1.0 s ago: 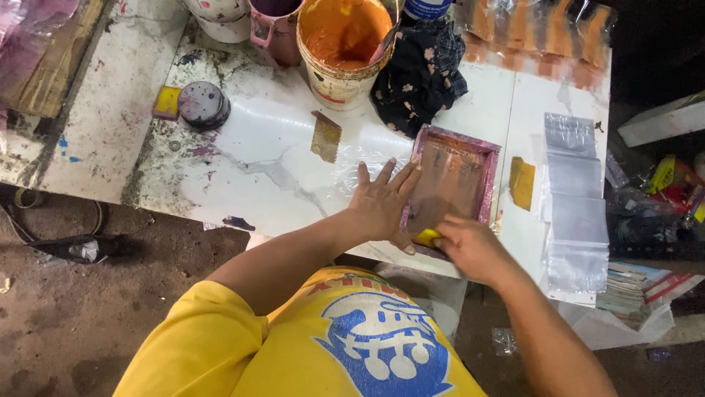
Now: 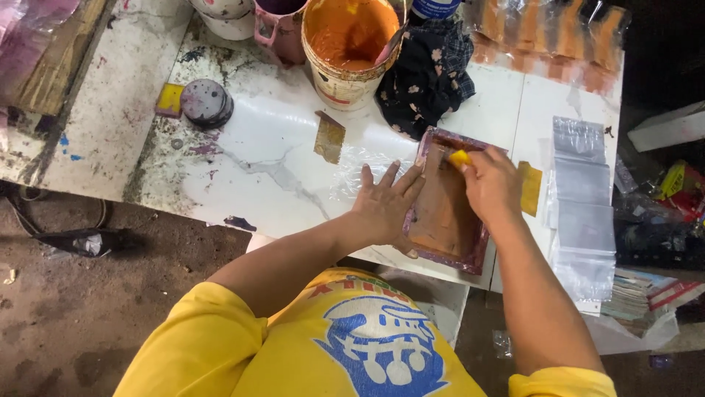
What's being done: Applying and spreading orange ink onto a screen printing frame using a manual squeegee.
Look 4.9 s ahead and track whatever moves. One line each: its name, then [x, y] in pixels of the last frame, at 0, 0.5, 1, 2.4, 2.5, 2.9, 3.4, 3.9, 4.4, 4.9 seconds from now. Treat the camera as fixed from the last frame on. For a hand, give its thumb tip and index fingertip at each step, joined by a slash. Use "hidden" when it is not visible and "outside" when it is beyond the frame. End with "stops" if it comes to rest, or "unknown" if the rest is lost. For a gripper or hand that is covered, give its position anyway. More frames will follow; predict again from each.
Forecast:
small yellow squeegee: [460, 160] [460, 153] [433, 169] [457, 211] [457, 213] [486, 168] [459, 143] [443, 204] [428, 243] [426, 235]
right hand: [466, 165]/[467, 160] [465, 161]/[468, 158] [442, 180]/[444, 182] [465, 217]/[468, 218] [465, 217]/[466, 220] [490, 173]/[492, 176] [467, 150]/[467, 145] [450, 216]/[454, 208] [436, 258]/[441, 254] [435, 240]/[442, 244]

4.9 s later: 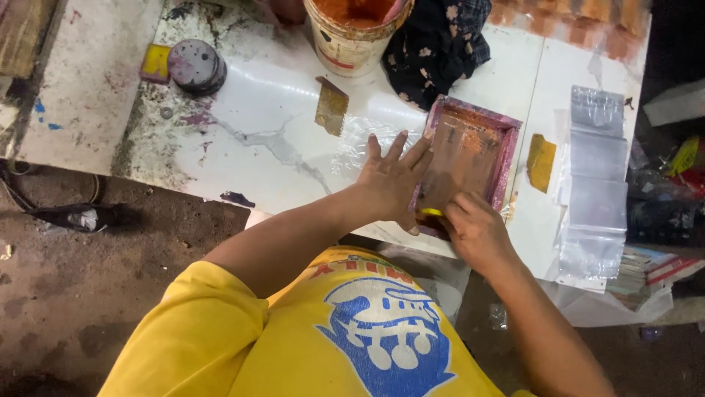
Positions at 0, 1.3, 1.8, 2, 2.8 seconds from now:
small yellow squeegee: [432, 212] [443, 221] [439, 226] [466, 173] [445, 217]
right hand: [441, 217]/[448, 222] [466, 222]/[461, 223] [453, 228]/[455, 228] [477, 182]/[477, 178] [454, 228]/[458, 228]

